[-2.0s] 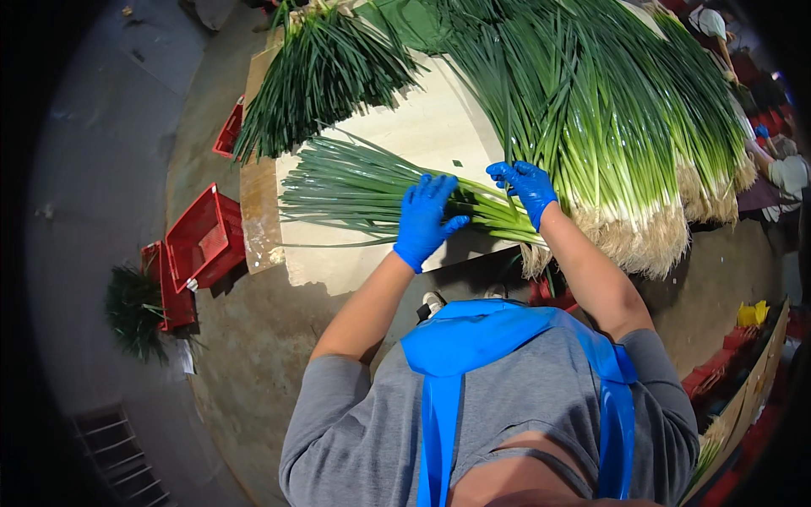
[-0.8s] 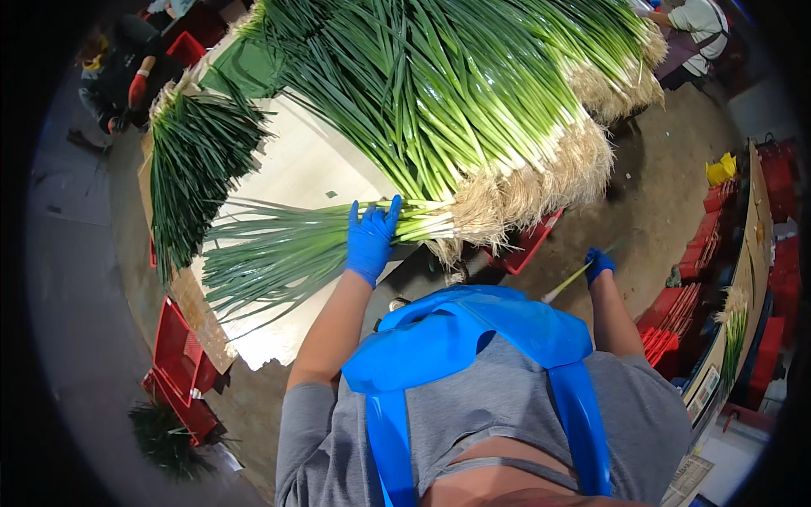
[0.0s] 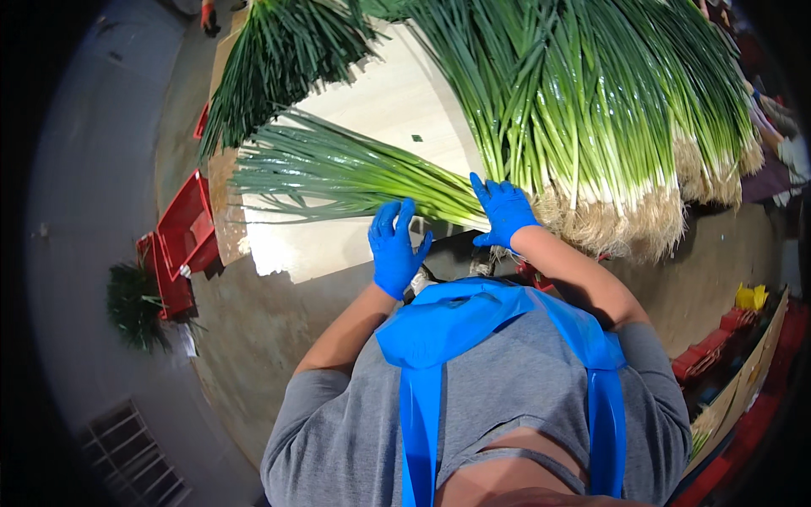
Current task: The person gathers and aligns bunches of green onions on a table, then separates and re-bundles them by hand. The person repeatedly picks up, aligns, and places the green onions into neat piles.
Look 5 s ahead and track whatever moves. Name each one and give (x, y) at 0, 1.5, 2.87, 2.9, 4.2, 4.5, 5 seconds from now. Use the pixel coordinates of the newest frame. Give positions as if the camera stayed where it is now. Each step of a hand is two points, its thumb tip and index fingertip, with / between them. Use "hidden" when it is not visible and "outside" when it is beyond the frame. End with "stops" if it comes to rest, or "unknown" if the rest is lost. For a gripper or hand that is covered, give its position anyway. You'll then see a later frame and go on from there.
large bunch of green onions: (390, 181) (415, 126) (414, 147) (414, 146) (382, 136) (382, 132) (384, 146)
small bunch of green onions: hidden hidden hidden hidden hidden (494, 131) (476, 108)
left hand: (426, 233)/(410, 203) (433, 199)/(428, 188) (418, 209)/(419, 192) (413, 211)/(416, 193) (439, 199)/(442, 184) (433, 189)/(429, 183) (486, 164)/(470, 161)
right hand: (479, 240)/(477, 176) (443, 202)/(446, 190) (443, 210)/(439, 196) (446, 211)/(440, 197) (414, 237)/(412, 220) (508, 192)/(532, 160) (513, 210)/(509, 183)

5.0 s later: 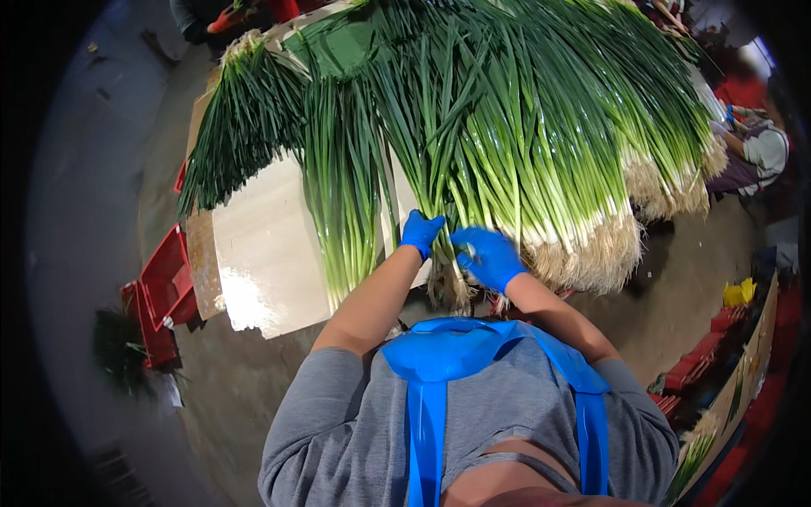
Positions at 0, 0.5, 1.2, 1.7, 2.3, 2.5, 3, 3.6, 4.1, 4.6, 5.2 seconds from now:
small bunch of green onions: (428, 165) (415, 196) (404, 193) (403, 196) (400, 198) (403, 196) (409, 197) (411, 192) (391, 196) (397, 192) (386, 190)
thin single green onion: hidden hidden hidden hidden hidden hidden hidden hidden (462, 226) (570, 376) hidden
left hand: (440, 218)/(427, 216) (409, 228)/(423, 228) (415, 229)/(423, 227) (420, 229)/(424, 229) (409, 219)/(417, 219) (415, 218)/(425, 218) (428, 224)/(428, 224) (430, 221)/(439, 221) (406, 216)/(415, 214) (406, 218)/(416, 216) (403, 227)/(392, 205)
right hand: (463, 261)/(458, 236) (524, 167)/(516, 136) (423, 244)/(432, 246) (433, 234)/(436, 245) (522, 312)/(528, 309) (516, 286)/(503, 283) (434, 248)/(444, 240) (441, 235)/(440, 243) (474, 248)/(466, 255) (598, 384)/(599, 385) (550, 311)/(557, 308)

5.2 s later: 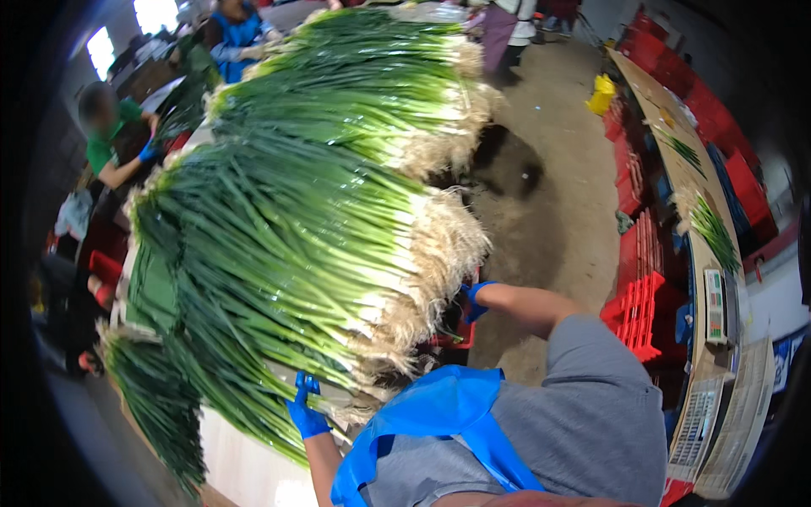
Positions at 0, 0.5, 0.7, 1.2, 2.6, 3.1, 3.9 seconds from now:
small bunch of green onions: (269, 378) (273, 377) (276, 386) (283, 379) (269, 408) stops
few green onions: hidden hidden hidden hidden (300, 336) (302, 322) (283, 339)
left hand: (304, 387)/(286, 378) (311, 383)/(302, 377) (317, 392)/(312, 389) (307, 389)/(310, 384) (319, 350)/(325, 347) (326, 331)/(327, 331) (287, 333)/(297, 327)
right hand: (464, 319)/(468, 308) (342, 392)/(327, 376) (344, 383)/(319, 349) (333, 383)/(323, 364) (354, 376)/(334, 357) (353, 373)/(338, 355) (336, 356)/(339, 365)

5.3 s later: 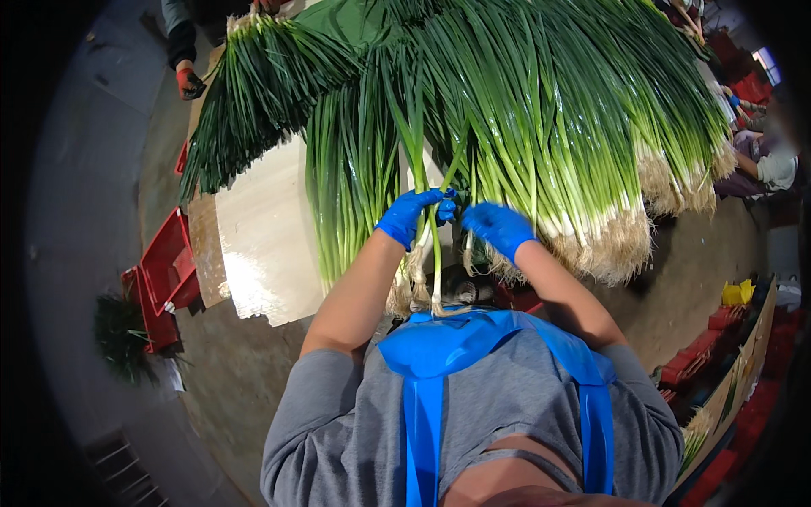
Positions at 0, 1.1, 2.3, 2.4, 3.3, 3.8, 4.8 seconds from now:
few green onions: (426, 177) (450, 187) (428, 178) (430, 174) (347, 155) (383, 183) (374, 180)
handful of green onions: hidden (523, 168) (467, 162) (468, 162) (480, 110) (420, 177) (401, 170)
left hand: (440, 191)/(451, 192) (460, 212)/(467, 212) (451, 207)/(457, 207) (456, 209)/(462, 211) (348, 95)/(395, 98) (408, 209)/(414, 210) (393, 226)/(376, 210)
right hand: (467, 225)/(472, 212) (536, 204)/(541, 172) (452, 223)/(447, 222) (453, 217)/(449, 213) (519, 199)/(450, 211) (421, 235)/(415, 229) (397, 219)/(391, 214)

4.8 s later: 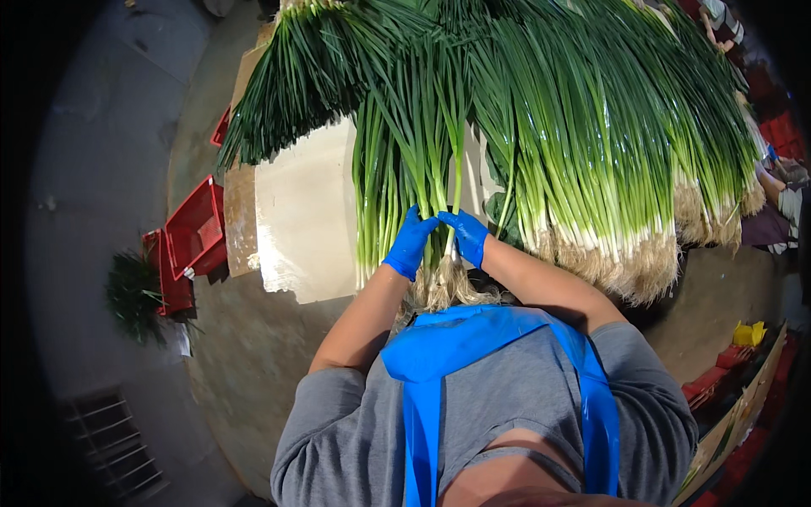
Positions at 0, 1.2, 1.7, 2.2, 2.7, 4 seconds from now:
few green onions: (423, 171) (412, 183) (413, 172) (443, 151) (443, 151) hidden
handful of green onions: (451, 165) (439, 177) (440, 163) (460, 151) (460, 151) hidden
thick bunch of green onions: hidden hidden (531, 170) (523, 167) (533, 143) (519, 152)
left hand: (434, 219)/(417, 201) (440, 253)/(420, 207) (445, 215)/(453, 189) (461, 229)/(474, 200) (523, 214)/(516, 190) (534, 203)/(531, 197)
right hand: (439, 213)/(433, 207) (490, 218)/(487, 180) (507, 227)/(509, 196) (550, 213)/(569, 172) (537, 207)/(567, 162) (513, 236)/(530, 203)

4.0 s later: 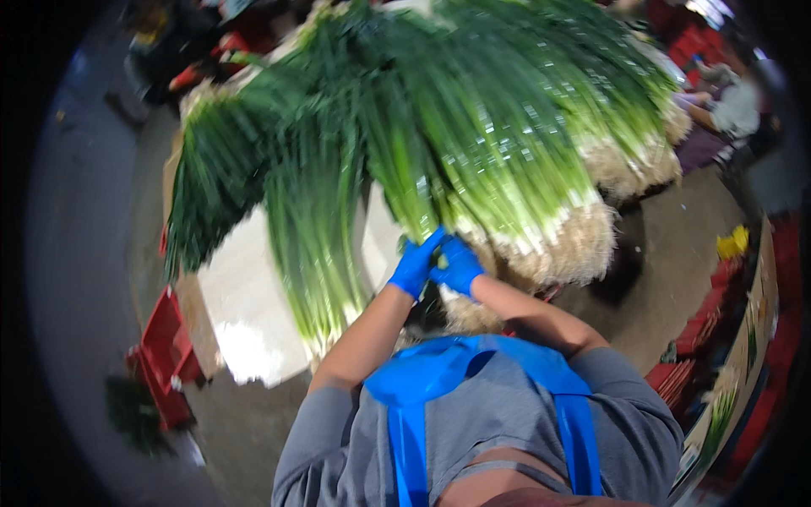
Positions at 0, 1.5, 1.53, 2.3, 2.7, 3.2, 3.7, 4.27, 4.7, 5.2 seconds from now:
thick bunch of green onions: (408, 190) (412, 194) (406, 199) (408, 196) (419, 189) (433, 192) (418, 215) (403, 222) (413, 244) (418, 252)
left hand: (437, 232)/(436, 226) (423, 223)/(435, 222) (424, 224)/(435, 222) (432, 222)/(447, 221) (460, 215)/(426, 211) (432, 187)/(455, 184) (360, 199)/(407, 169) (279, 210)/(318, 168) (274, 202)/(306, 190) (301, 183)/(307, 183)
right hand: (431, 269)/(438, 231) (456, 245)/(469, 218) (457, 247)/(471, 220) (451, 261)/(450, 248) (451, 263)/(451, 233) (513, 289)/(498, 246) (538, 291)/(535, 255) (548, 285)/(538, 251) (559, 304)/(550, 274) (556, 309)/(547, 280)

